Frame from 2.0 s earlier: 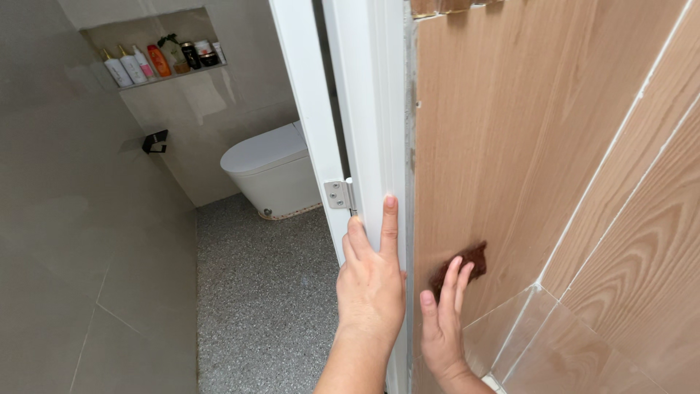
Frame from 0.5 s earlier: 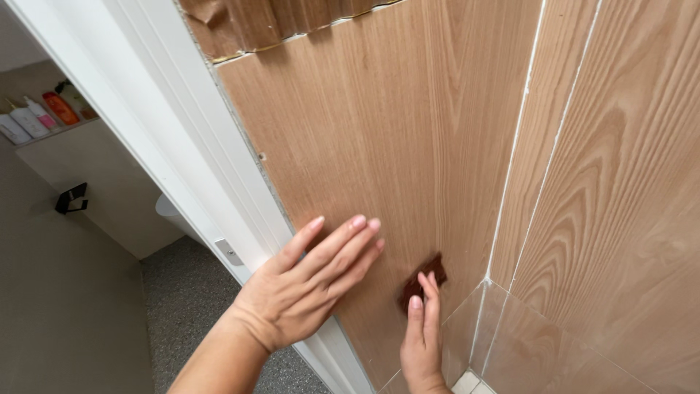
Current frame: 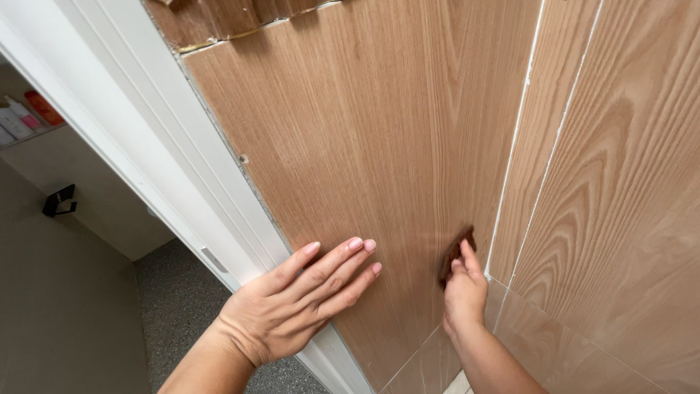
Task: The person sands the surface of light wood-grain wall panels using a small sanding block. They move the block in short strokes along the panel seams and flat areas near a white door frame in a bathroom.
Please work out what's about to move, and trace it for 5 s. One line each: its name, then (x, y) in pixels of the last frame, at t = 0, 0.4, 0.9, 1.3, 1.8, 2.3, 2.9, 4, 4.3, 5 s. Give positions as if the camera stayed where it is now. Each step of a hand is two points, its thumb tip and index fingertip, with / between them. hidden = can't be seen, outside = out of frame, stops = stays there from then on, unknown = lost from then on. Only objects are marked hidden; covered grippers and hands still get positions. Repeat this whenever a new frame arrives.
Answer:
dark brown sanding pad: (456, 256) (436, 270) (455, 228) (448, 267) (456, 235) (471, 243) (462, 274) (491, 251) (481, 259) (495, 240)
left hand: (334, 299)/(376, 260) (336, 313)/(363, 257) (333, 311)/(355, 254) (338, 309)/(354, 259) (346, 312)/(359, 257) (349, 309)/(361, 257) (351, 306)/(359, 255) (347, 303)/(362, 256) (346, 288)/(357, 256) (348, 278)/(364, 244)
right hand: (456, 260)/(462, 239) (436, 277)/(443, 257) (451, 234)/(461, 217) (458, 265)/(456, 252) (458, 243)/(460, 221) (474, 245)/(483, 226) (467, 279)/(470, 259) (493, 253)/(498, 234) (484, 274)/(487, 250) (494, 256)/(502, 230)

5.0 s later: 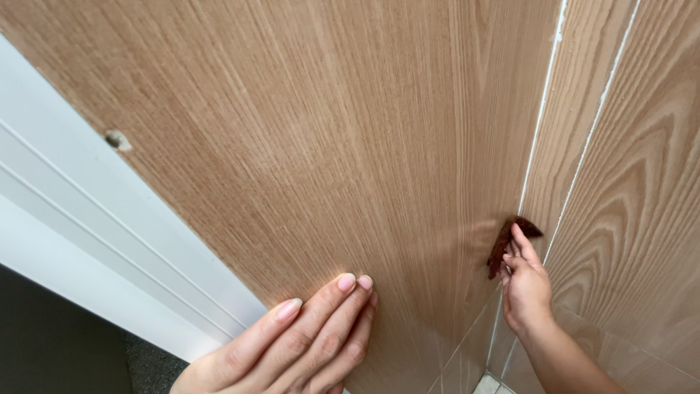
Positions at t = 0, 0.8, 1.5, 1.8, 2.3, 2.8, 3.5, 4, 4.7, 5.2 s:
dark brown sanding pad: (507, 241) (493, 271) (499, 272) (487, 292) (497, 289) (492, 286) (481, 302) (493, 281) (483, 284) (452, 336)
left hand: (338, 346)/(360, 293) (328, 328)/(355, 300) (324, 342)/(347, 296) (307, 320)/(335, 290) (301, 317)/(319, 276) (306, 310)/(323, 278) (317, 332)/(342, 289) (324, 321)/(345, 285) (311, 325)/(336, 288) (304, 322)/(331, 286)
right hand: (507, 260)/(515, 228) (505, 278)/(501, 259) (506, 279)/(508, 262) (518, 286)/(512, 283) (507, 293)/(523, 283) (505, 295)/(506, 271) (493, 303)/(491, 284) (494, 276)/(504, 263) (482, 283)/(494, 265) (454, 328)/(467, 315)

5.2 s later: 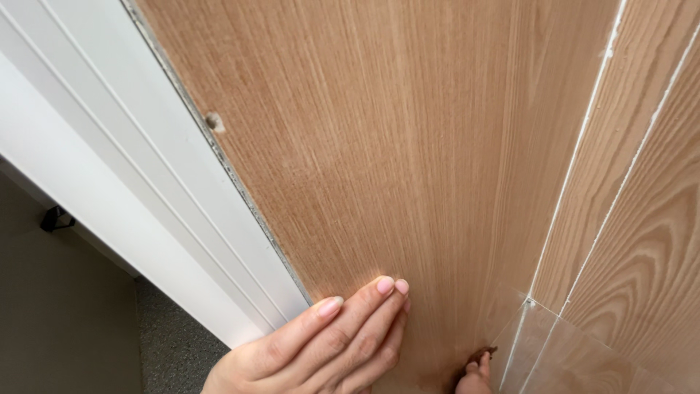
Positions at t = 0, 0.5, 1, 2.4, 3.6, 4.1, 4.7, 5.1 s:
dark brown sanding pad: (474, 362) (488, 339) (467, 346) (440, 361) (391, 393) (389, 392) (390, 390) (396, 381)
left hand: (366, 326)/(392, 295) (374, 331)/(395, 292) (375, 339)/(393, 301) (349, 359)/(372, 297) (328, 368)/(341, 312) (331, 371)/(344, 310) (331, 368)/(346, 308) (335, 376)/(350, 316)
right hand: (476, 354)/(490, 342) (493, 332)/(504, 318) (467, 347)/(482, 327) (439, 361)/(456, 340) (388, 393)/(410, 373) outside/(402, 380) outside/(401, 375) (382, 389)/(411, 361)

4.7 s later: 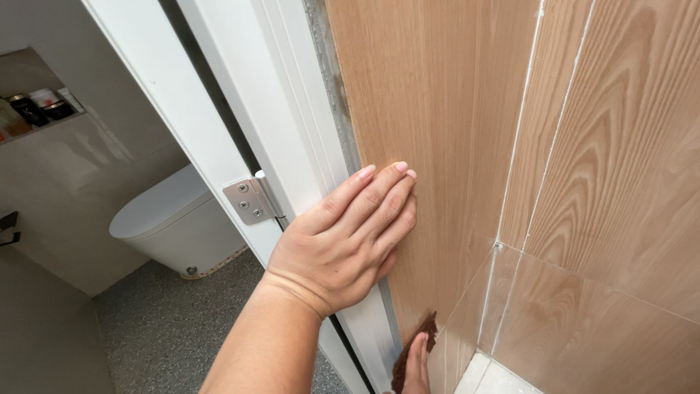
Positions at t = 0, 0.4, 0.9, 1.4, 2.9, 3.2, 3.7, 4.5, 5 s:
dark brown sanding pad: (413, 350) (419, 337) (406, 350) (427, 336) (446, 288) (416, 325) (445, 291) (451, 293) (440, 263)
left hand: (396, 239)/(402, 186) (401, 243)/(408, 189) (406, 248)/(414, 190) (408, 249)/(414, 192) (405, 260)/(412, 204) (409, 260)/(418, 203) (409, 263)/(416, 205) (416, 284)/(421, 228) (435, 278)/(442, 208)
right hand: (379, 378)/(422, 333) (408, 345)/(429, 319) (384, 368)/(409, 328) (411, 363)/(433, 318) (442, 303)/(449, 272) (409, 352)/(415, 316) (436, 317)/(447, 280) (443, 314)/(456, 279) (433, 304)/(435, 260)

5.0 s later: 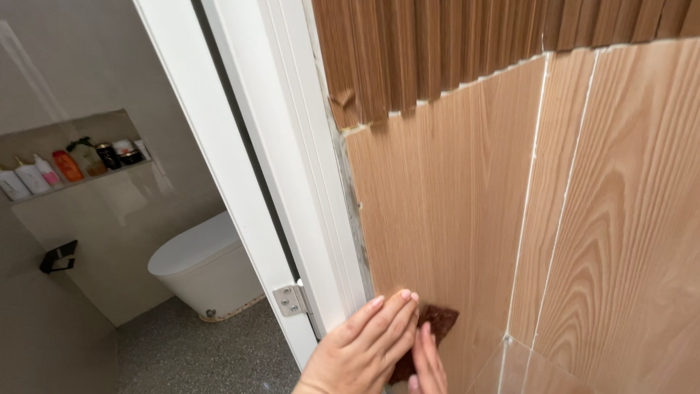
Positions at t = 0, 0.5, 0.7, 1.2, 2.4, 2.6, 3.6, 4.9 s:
dark brown sanding pad: (424, 338) (469, 359) (451, 349) (451, 343) (399, 271) (438, 224) (467, 262) (422, 212)
left hand: (404, 355)/(413, 306) (420, 348)/(413, 310) (423, 324)/(417, 251) (309, 223)/(312, 120) (299, 225)/(268, 137) (265, 188)/(146, 96) (278, 135)/(145, 95) (278, 140)/(169, 121)
right hand: (416, 373)/(420, 335) (450, 346)/(452, 312) (432, 354)/(433, 318) (436, 353)/(435, 318) (376, 298)/(374, 246) (417, 249)/(427, 197) (445, 274)/(453, 234) (391, 252)/(390, 200)

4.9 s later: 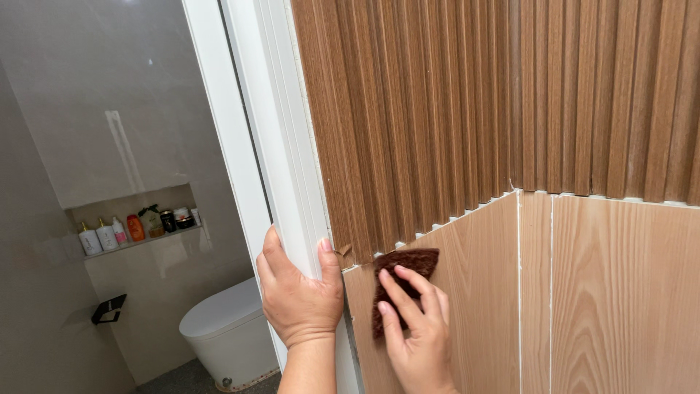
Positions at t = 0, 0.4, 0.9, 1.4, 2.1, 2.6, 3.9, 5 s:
dark brown sanding pad: (402, 287) (414, 327) (437, 292) (392, 319) (375, 317) (398, 303) (363, 321) (398, 285)
left hand: (326, 242)/(273, 227) (326, 240)/(274, 231) (326, 243)/(276, 227) (324, 250)/(274, 236) (313, 258)/(259, 233) (310, 260)/(253, 234) (324, 288)/(306, 252) (303, 288)/(303, 261)
right hand: (382, 309)/(384, 277) (394, 340)/(398, 310) (418, 300)/(430, 270) (377, 346)/(371, 318) (345, 344)/(356, 313) (372, 332)/(397, 290) (341, 340)/(347, 313) (376, 334)/(390, 282)

